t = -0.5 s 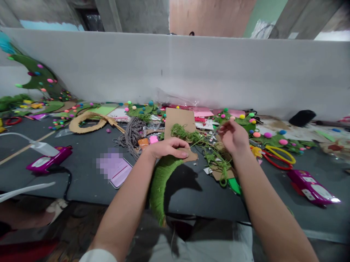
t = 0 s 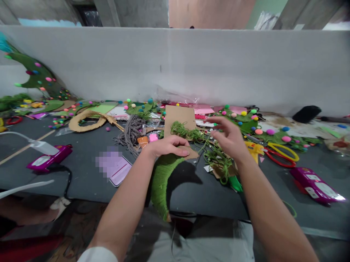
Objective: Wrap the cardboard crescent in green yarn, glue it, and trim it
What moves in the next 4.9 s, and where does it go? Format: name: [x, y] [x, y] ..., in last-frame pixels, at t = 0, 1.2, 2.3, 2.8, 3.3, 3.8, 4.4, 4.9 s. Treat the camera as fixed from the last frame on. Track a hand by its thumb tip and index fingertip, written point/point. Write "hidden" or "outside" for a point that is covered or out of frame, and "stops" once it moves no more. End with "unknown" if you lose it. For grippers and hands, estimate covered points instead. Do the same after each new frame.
yarn-wrapped cardboard crescent: [163, 170] [162, 170] [171, 174] stops
left hand: [190, 155]/[187, 155] [189, 152]/[187, 153] [194, 144]/[194, 142] [200, 143]/[203, 137] [181, 128]/[182, 134] [203, 141]/[203, 142] [168, 117]/[169, 119] [155, 115]/[156, 117]
right hand: [210, 132]/[206, 120] [218, 133]/[217, 130] [222, 146]/[223, 146] [200, 138]/[201, 138] [229, 118]/[231, 118] [212, 131]/[206, 127] [251, 115]/[256, 113] [246, 117]/[249, 103]

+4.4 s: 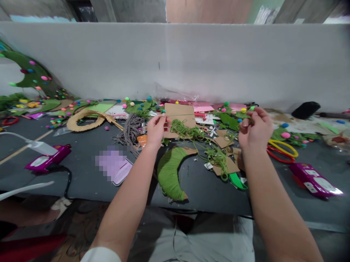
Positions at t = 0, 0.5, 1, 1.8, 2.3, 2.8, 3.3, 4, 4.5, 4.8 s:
loose green yarn: [217, 155] [213, 151] [220, 150] [183, 143] [215, 149] [207, 148] [200, 146] [217, 151] [217, 148] [218, 156]
left hand: [168, 115]/[169, 117] [154, 113]/[155, 115] [221, 164]/[221, 145] [182, 117]/[183, 126] [193, 126]/[194, 128] [195, 128]/[193, 130] [198, 131]/[198, 133] [197, 140]/[197, 142] [207, 133]/[218, 114] [188, 158]/[182, 149]
right hand: [251, 112]/[256, 110] [246, 114]/[250, 100] [227, 126]/[222, 100] [187, 154]/[188, 152] [234, 128]/[233, 123] [197, 142]/[190, 138] [196, 146]/[192, 144] [239, 110]/[240, 111] [238, 112]/[235, 99] [199, 136]/[197, 138]

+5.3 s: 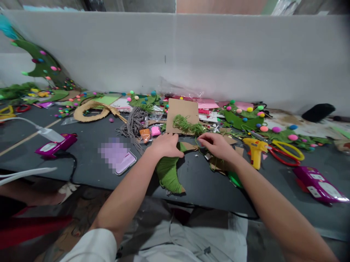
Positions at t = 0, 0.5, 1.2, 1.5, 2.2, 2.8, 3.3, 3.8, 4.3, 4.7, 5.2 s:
yarn-wrapped cardboard crescent: [168, 165] [178, 156] [180, 153] [180, 154] [179, 154] [174, 164] [176, 159] [174, 158] [175, 161] [177, 163] [180, 159]
loose green yarn: [214, 155] [203, 138] [199, 133] [198, 134] [197, 139] [211, 151] [214, 153] [212, 150] [216, 153] [215, 158] [215, 159]
left hand: [184, 156]/[177, 143] [192, 140]/[188, 126] [192, 127]/[187, 124] [190, 126]/[186, 125] [194, 127]/[189, 130] [203, 153]/[198, 147] [198, 139]/[198, 137] [191, 135]/[194, 131] [203, 147]/[200, 136] [208, 148]/[200, 143] [206, 140]/[201, 132]
right hand: [200, 141]/[199, 143] [204, 134]/[202, 131] [202, 138]/[198, 134] [198, 138]/[197, 138] [197, 143]/[196, 145] [202, 141]/[202, 144] [204, 136]/[205, 140] [204, 137]/[205, 138] [204, 134]/[204, 135] [202, 135]/[201, 137] [200, 142]/[199, 139]

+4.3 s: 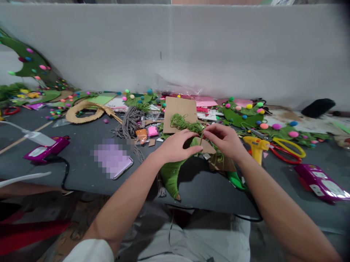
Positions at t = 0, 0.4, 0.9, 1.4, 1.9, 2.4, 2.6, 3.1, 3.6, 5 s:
yarn-wrapped cardboard crescent: [173, 164] [174, 167] [177, 164] [173, 162] [173, 167] [175, 169] [176, 169] [177, 166] [174, 157] [173, 164]
loose green yarn: [216, 154] [216, 159] [215, 160] [206, 148] [213, 153] [215, 152] [215, 152] [206, 142] [192, 145] [201, 139]
left hand: [203, 148]/[199, 136] [208, 149]/[199, 143] [206, 141]/[200, 132] [194, 135]/[184, 133] [205, 149]/[200, 145] [205, 155]/[204, 148] [205, 157]/[205, 150] [206, 153]/[203, 127] [191, 132]/[187, 127] [199, 154]/[200, 137]
right hand: [204, 134]/[203, 135] [201, 135]/[201, 137] [199, 142]/[198, 139] [199, 147]/[195, 147] [203, 142]/[205, 144] [203, 142]/[206, 144] [203, 142]/[207, 145] [202, 138]/[207, 142] [197, 148]/[193, 149] [201, 141]/[200, 144]

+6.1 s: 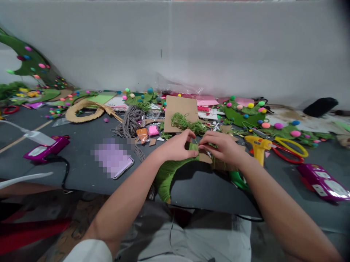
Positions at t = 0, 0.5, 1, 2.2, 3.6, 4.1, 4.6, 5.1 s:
yarn-wrapped cardboard crescent: [172, 164] [176, 162] [172, 160] [173, 160] [173, 156] [175, 166] [175, 161] [172, 156]
loose green yarn: [213, 156] [204, 136] [206, 147] [207, 148] [194, 146] [213, 151] [208, 149] [193, 146]
left hand: [200, 154]/[196, 139] [203, 149]/[199, 134] [191, 137]/[187, 131] [192, 137]/[188, 130] [191, 132]/[182, 124] [201, 155]/[200, 142] [201, 143]/[194, 130] [188, 132]/[179, 125]
right hand: [203, 147]/[201, 148] [205, 140]/[205, 143] [201, 151]/[197, 151] [201, 150]/[198, 151] [199, 152]/[195, 154] [207, 144]/[204, 144] [205, 144]/[205, 147] [196, 153]/[197, 158]

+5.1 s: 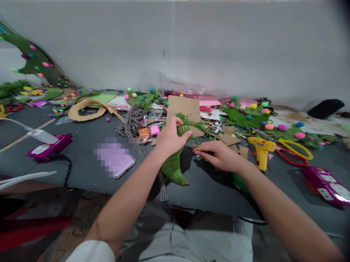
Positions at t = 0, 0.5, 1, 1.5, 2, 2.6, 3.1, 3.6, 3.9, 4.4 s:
yarn-wrapped cardboard crescent: [173, 156] [175, 167] [179, 159] [175, 164] [181, 164] [175, 167] [181, 165] [178, 149] [174, 161] [187, 151]
loose green yarn: [195, 147] [214, 148] [211, 156] [211, 155] [208, 135] [212, 160] [209, 138] [197, 143] [208, 144] [218, 149]
left hand: [190, 133]/[181, 125] [202, 151]/[205, 141] [197, 136]/[193, 126] [197, 143]/[194, 134] [205, 147]/[203, 136] [200, 149]/[197, 138] [206, 149]/[204, 138] [192, 124]/[184, 114] [201, 142]/[202, 130] [211, 135]/[212, 125]
right hand: [198, 154]/[199, 159] [208, 144]/[207, 146] [205, 145]/[202, 146] [206, 145]/[202, 145] [210, 139]/[207, 141] [205, 149]/[205, 152] [210, 140]/[209, 144] [202, 154]/[198, 154] [213, 146]/[208, 145] [216, 134]/[214, 138]

